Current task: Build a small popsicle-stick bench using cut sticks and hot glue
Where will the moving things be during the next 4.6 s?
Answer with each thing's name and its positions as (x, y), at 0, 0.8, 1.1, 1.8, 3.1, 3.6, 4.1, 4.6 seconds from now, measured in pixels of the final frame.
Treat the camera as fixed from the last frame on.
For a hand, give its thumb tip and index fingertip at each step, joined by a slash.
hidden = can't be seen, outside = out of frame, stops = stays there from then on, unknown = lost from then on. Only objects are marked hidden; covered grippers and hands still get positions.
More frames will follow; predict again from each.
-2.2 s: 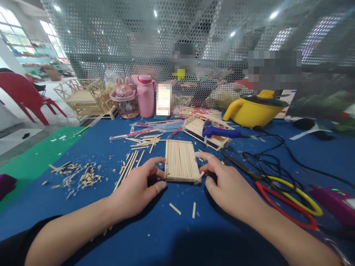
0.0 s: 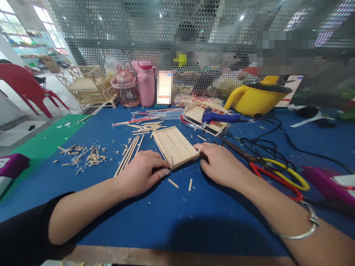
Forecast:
flat wooden stick bench panel with corner posts: (175, 146) (168, 145) (167, 143) (167, 145) (167, 146) (172, 147) stops
left hand: (170, 170)/(172, 171) (176, 171)/(170, 158) (176, 169)/(169, 163) (175, 169)/(169, 162) (168, 167)/(164, 151) (135, 153)/(141, 149) (153, 155)/(153, 145) (155, 160)/(151, 156)
right hand: (205, 160)/(195, 155) (185, 157)/(175, 153) (174, 160)/(171, 159) (176, 160)/(174, 162) (183, 159)/(180, 150) (192, 166)/(199, 175) (197, 151)/(188, 152) (211, 141)/(199, 140)

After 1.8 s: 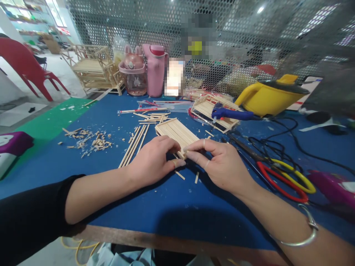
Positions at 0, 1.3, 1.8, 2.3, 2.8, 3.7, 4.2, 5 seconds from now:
blue hot glue gun: (229, 114) (229, 114) (229, 114) (229, 114) (229, 114) (229, 114) (229, 114) (271, 79)
left hand: (184, 161)/(178, 153) (177, 159)/(173, 142) (143, 141)/(149, 138) (162, 145)/(161, 136) (165, 150)/(159, 146) (165, 151)/(165, 148) stops
right hand: (187, 152)/(184, 154) (195, 151)/(192, 142) (202, 159)/(208, 169) (207, 145)/(197, 146) (224, 136)/(210, 134) (210, 183)/(202, 183) (218, 152)/(218, 154) (269, 83)/(261, 98)

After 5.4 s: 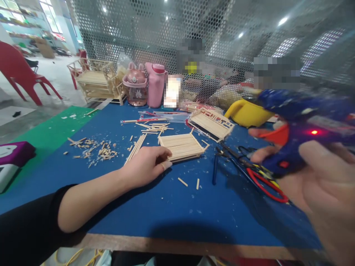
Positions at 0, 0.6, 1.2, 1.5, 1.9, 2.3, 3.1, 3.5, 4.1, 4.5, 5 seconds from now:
blue hot glue gun: (302, 122) (205, 160) (206, 161) (206, 163) (204, 172) (200, 179) (211, 185) (207, 176) (205, 173) (206, 173) (249, 115)
left hand: (170, 163)/(171, 159) (165, 161)/(169, 153) (164, 160)/(168, 152) (164, 161)/(168, 151) (163, 160)/(168, 150) (163, 161)/(168, 151) (161, 161)/(169, 150) (162, 160)/(168, 150) stops
right hand: (289, 137)/(263, 141) (210, 169)/(222, 193) (211, 172)/(223, 195) (210, 175)/(210, 187) (208, 183)/(200, 163) (207, 190)/(198, 168) (214, 197)/(206, 175) (208, 186)/(201, 166) (208, 185)/(201, 165) (208, 185)/(201, 165) (245, 122)/(248, 120)

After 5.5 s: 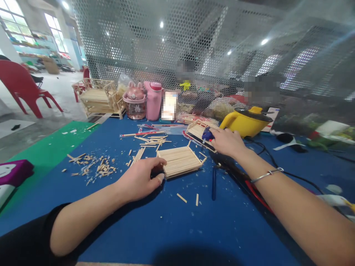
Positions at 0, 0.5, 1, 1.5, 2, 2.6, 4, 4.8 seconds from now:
short cut wooden stick: (182, 198) (182, 198) (180, 197) (177, 165) (169, 169) (168, 170) (167, 171) (169, 173)
left hand: (161, 176)/(168, 165) (154, 178)/(167, 162) (163, 171)/(163, 170) (163, 174)/(162, 173) (162, 174)/(162, 173) (162, 175)/(162, 173) (168, 164)/(166, 162) (172, 171)/(171, 172)
right hand: (212, 139)/(210, 131) (197, 163)/(194, 162) (183, 196)/(182, 201) (178, 165)/(175, 161) (171, 169)/(169, 168) (171, 170)/(168, 169) (210, 168)/(199, 154) (206, 169)/(197, 159)

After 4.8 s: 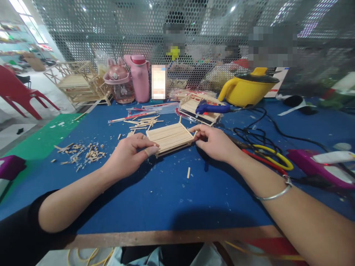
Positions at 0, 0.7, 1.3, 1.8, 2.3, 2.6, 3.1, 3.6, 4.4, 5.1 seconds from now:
flat wooden stick bench panel with corner posts: (170, 138) (171, 138) (161, 140) (153, 139) (153, 139) (154, 139) (156, 141) (165, 138) (173, 135) (174, 130)
left hand: (158, 147)/(159, 149) (157, 147)/(160, 149) (155, 159)/(148, 158) (157, 156)/(152, 156) (156, 154)/(151, 156) (155, 155)/(152, 156) (155, 158)/(148, 156) (155, 150)/(157, 145) (158, 146)/(159, 150) (161, 144)/(163, 151)
right hand: (199, 142)/(189, 133) (196, 142)/(188, 135) (176, 143)/(167, 136) (154, 145)/(150, 148) (153, 146)/(150, 147) (152, 147)/(151, 148) (160, 135)/(156, 122) (224, 106)/(216, 108) (198, 127)/(195, 121) (223, 114)/(220, 102)

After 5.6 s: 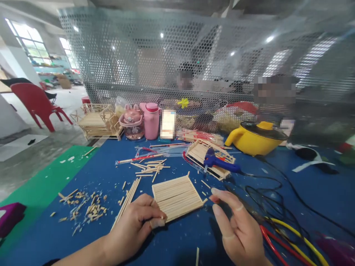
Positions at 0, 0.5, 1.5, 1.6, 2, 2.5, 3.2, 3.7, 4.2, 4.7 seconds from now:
flat wooden stick bench panel with corner posts: (177, 197) (177, 202) (162, 211) (162, 211) (172, 206) (171, 195) (172, 198) (172, 195) stops
short cut wooden stick: hidden (161, 217) (161, 219) (161, 219) (163, 215) (184, 212) (194, 207) stops
short cut wooden stick: (197, 256) (197, 256) (197, 256) (197, 256) (197, 256) (197, 256) (197, 256) (180, 245) (169, 248) (156, 207)
left hand: (163, 218)/(168, 223) (164, 237)/(164, 209) (155, 237)/(150, 230) (155, 236)/(152, 229) (144, 199)/(154, 184) (154, 210)/(157, 202) (161, 225)/(163, 221) (165, 240)/(167, 224) (167, 256)/(175, 258) (150, 212)/(158, 211)
right hand: (217, 208)/(213, 191) (218, 214)/(216, 201) (177, 215)/(164, 210) (174, 217)/(160, 213) (207, 241)/(198, 259) (201, 207)/(183, 194) (213, 251)/(205, 250) (185, 253)/(185, 263) (211, 195)/(206, 184) unknown

